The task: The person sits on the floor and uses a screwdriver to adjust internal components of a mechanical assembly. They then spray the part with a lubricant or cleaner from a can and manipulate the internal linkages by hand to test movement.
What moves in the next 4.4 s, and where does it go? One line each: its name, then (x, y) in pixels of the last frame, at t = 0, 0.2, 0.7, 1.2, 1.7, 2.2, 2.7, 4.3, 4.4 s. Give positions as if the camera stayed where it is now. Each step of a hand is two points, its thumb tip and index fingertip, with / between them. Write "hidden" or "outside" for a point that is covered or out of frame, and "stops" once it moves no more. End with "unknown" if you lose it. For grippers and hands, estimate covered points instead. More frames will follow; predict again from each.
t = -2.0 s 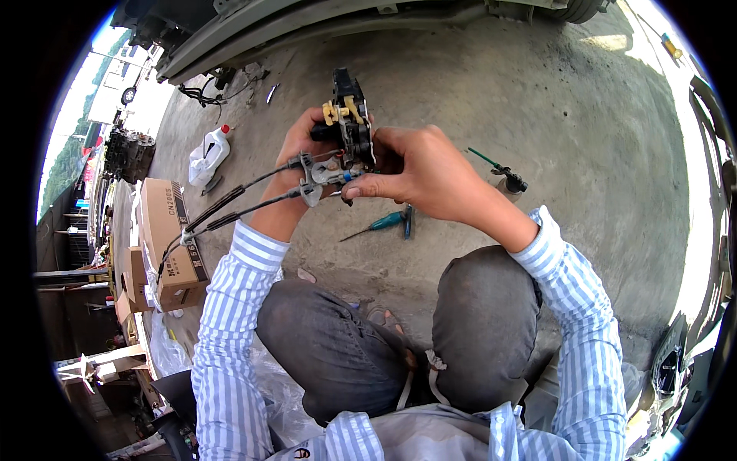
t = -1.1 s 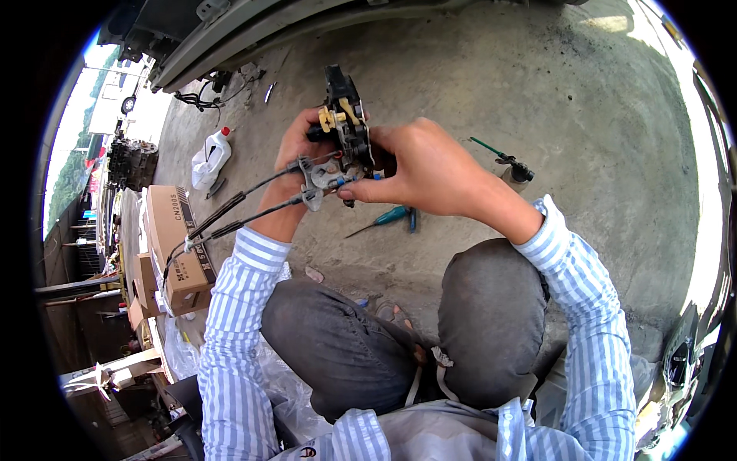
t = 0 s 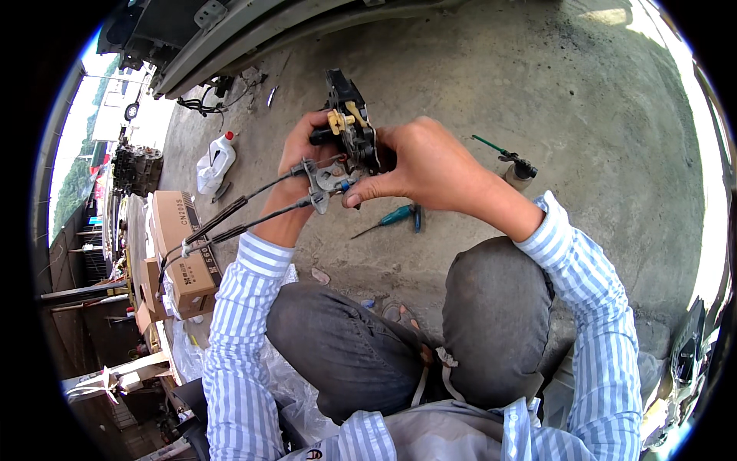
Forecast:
black car door latch assembly with cables: (348, 138) (347, 136) (345, 142) (333, 144) (328, 144) (331, 143) (328, 136) (335, 147) (334, 145)
left hand: (323, 111)/(353, 113) (315, 109)/(352, 111) (324, 114)/(361, 116) (309, 113)/(356, 109) (309, 114)/(366, 112) (304, 112)/(364, 104) (300, 108)/(355, 99) (313, 111)/(356, 129) (311, 111)/(356, 130)
right hand: (354, 202)/(388, 163) (355, 196)/(385, 163) (356, 210)/(383, 164) (347, 214)/(364, 133) (356, 217)/(375, 168) (356, 228)/(377, 157) (349, 213)/(372, 137) (519, 178)/(530, 131) (517, 180)/(526, 135)

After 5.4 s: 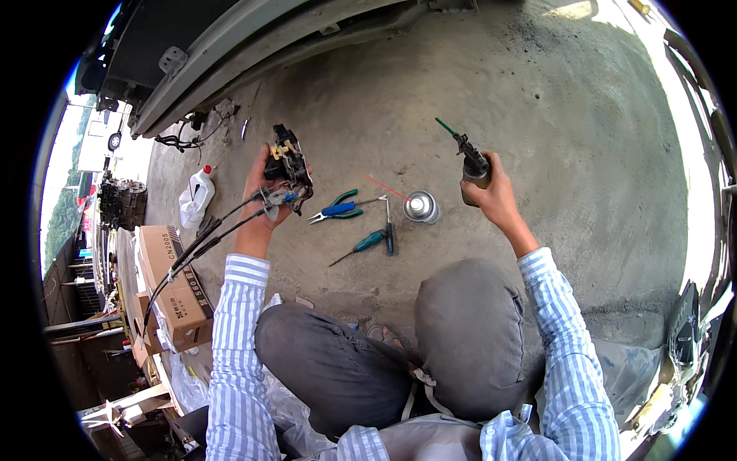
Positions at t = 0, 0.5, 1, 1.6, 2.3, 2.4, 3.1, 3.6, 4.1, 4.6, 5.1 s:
black car door latch assembly with cables: (288, 169) (281, 182) (279, 188) (291, 191) (296, 190) (295, 190) (300, 189) (308, 191) (312, 189) (308, 188) (292, 187)
oil can with green spout: (476, 171) (485, 194) stops
aerosol spray can with red straw: (420, 206) (420, 206) (409, 209) (373, 216) (375, 215) (375, 214) (375, 212) (372, 209) (368, 208) (368, 210) (374, 220)
left hand: (264, 148)/(294, 154) (253, 160)/(285, 165) (255, 166)/(282, 171) (272, 169)/(295, 174) (277, 168)/(300, 173) (277, 168)/(299, 173) (284, 167)/(305, 171) (289, 166)/(311, 171) (293, 164)/(312, 167) (290, 165)/(310, 169) (272, 166)/(295, 168)
right hand: (466, 184)/(478, 157) (470, 215)/(490, 172) (406, 217)/(405, 169) (362, 231)/(339, 182) (364, 233)/(341, 185) (364, 233)/(341, 185) (362, 232)/(341, 181) (364, 234)/(342, 188) (368, 233)/(345, 188) (369, 234)/(344, 190) (372, 242)/(345, 198)

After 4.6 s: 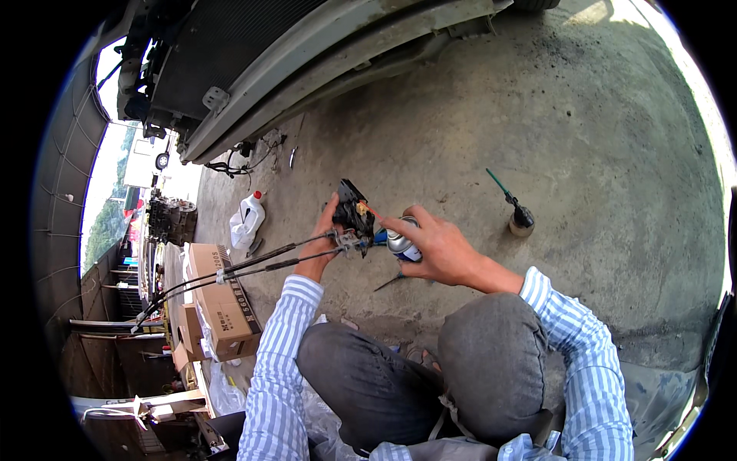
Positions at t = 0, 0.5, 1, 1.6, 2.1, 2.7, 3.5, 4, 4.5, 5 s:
black car door latch assembly with cables: (354, 217) (338, 215) (341, 213) (340, 213) (340, 212) (332, 208) (312, 193) (313, 194) (314, 199) (326, 195)
aerosol spray can with red straw: (404, 241) (406, 249) (406, 250) (406, 252) (406, 258) (426, 232) (473, 240) (455, 249) (432, 260) (432, 260)
left hand: (336, 195)/(356, 198) (319, 196)/(341, 197) (321, 195)/(339, 194) (318, 195)/(340, 196) (318, 191)/(339, 193) (313, 192)/(320, 190) (283, 183)/(301, 173) (281, 180)/(307, 170) (287, 184)/(314, 175) (303, 181)/(328, 177)
right hand: (410, 261)/(385, 220) (412, 268)/(386, 228) (411, 270)/(385, 230) (413, 274)/(383, 233) (414, 277)/(383, 239) (428, 248)/(410, 207) (468, 257)/(469, 210) (342, 249)/(351, 203) (342, 249)/(346, 210) (348, 261)/(354, 206)

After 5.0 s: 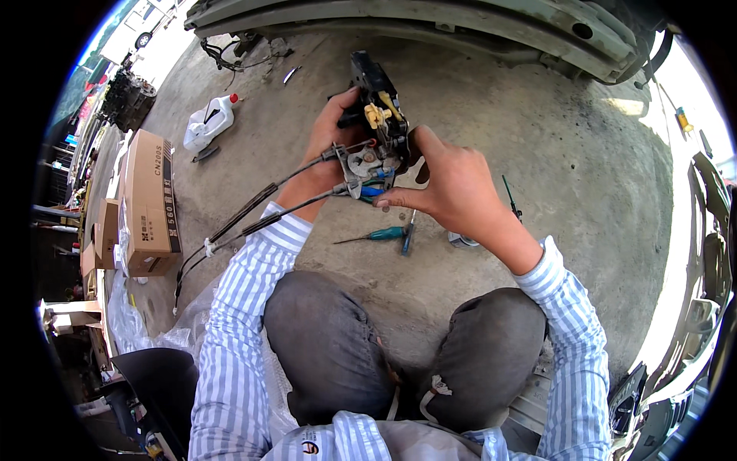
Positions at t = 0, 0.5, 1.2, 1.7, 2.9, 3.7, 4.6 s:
black car door latch assembly with cables: (380, 121) (391, 125) (403, 126) (403, 131) (407, 138) (411, 138) (415, 139)
left hand: (349, 94)/(383, 104) (362, 95)/(390, 107) (374, 93)/(403, 107) (376, 100)/(404, 116) (380, 103)/(406, 119) (391, 106)/(416, 124) (391, 104)/(416, 123)
right hand: (382, 205)/(414, 149) (399, 192)/(426, 156) (407, 193)/(438, 163) (414, 205)/(441, 169) (408, 215)/(442, 182) (411, 220)/(446, 186) (419, 217)/(447, 180)

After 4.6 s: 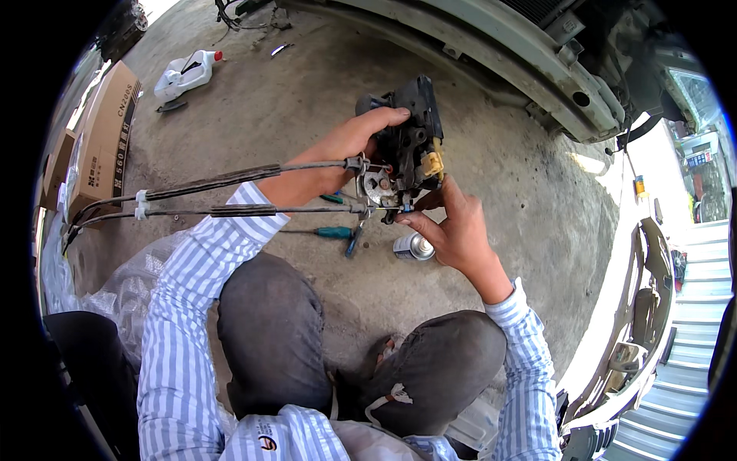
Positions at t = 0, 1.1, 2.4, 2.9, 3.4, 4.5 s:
black car door latch assembly with cables: (410, 150) (420, 149) (418, 149) (418, 144) (416, 146) (418, 133)
left hand: (400, 111)/(412, 135) (424, 122)/(425, 123) (414, 119)/(416, 117) (413, 112)/(417, 112) (418, 117)/(420, 117) (424, 103)/(413, 61)
right hand: (395, 224)/(428, 195) (456, 171)/(406, 184) (444, 175)/(396, 179) (455, 173)/(399, 176) (445, 176)/(396, 185) (449, 169)/(403, 175)

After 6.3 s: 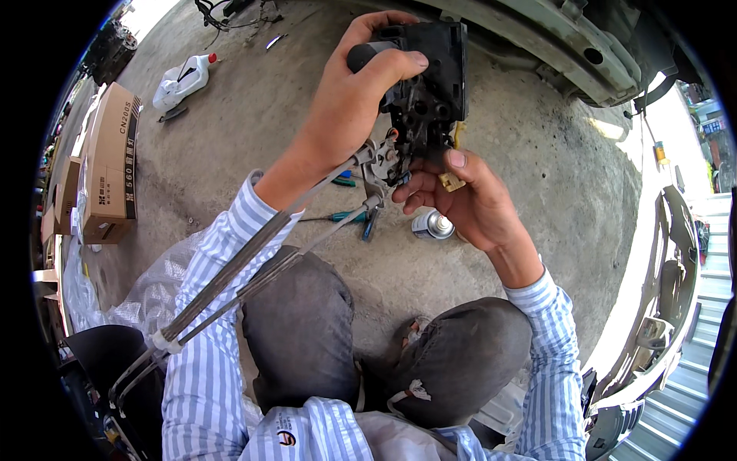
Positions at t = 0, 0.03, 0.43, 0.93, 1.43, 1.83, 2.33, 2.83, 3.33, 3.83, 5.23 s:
black car door latch assembly with cables: (421, 109) (422, 110) (415, 105) (417, 103) (406, 99) (407, 117) (401, 105) (400, 105) (386, 116) (389, 120) (369, 108)
left hand: (417, 57)/(413, 29) (417, 59)/(412, 30) (405, 55)/(402, 27) (401, 53)/(404, 32) (391, 49)/(397, 47) (399, 58)/(411, 84) (332, 32)/(392, 51) (363, 9)/(399, 48) (380, 28)/(394, 52) (395, 41)/(400, 49) (375, 54)/(357, 60)
right hand: (453, 143)/(405, 151) (452, 146)/(406, 152) (442, 148)/(408, 150) (472, 125)/(404, 147) (449, 134)/(418, 128) (427, 134)/(413, 148) (439, 115)/(405, 135) (440, 118)/(403, 134) (423, 167)/(412, 166) (425, 170)/(413, 175) (433, 245)/(454, 200)

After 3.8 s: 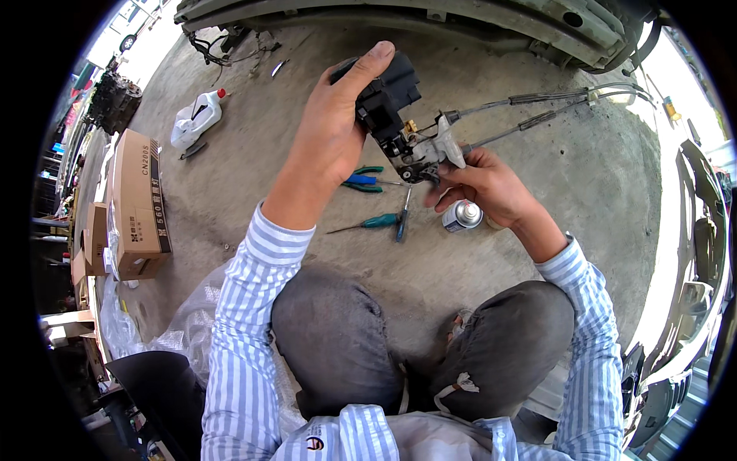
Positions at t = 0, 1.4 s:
black car door latch assembly with cables: (394, 124) (375, 116)
left hand: (379, 49)/(389, 55) (367, 65)/(353, 73)
right hand: (439, 166)/(429, 173) (463, 239)/(476, 191)

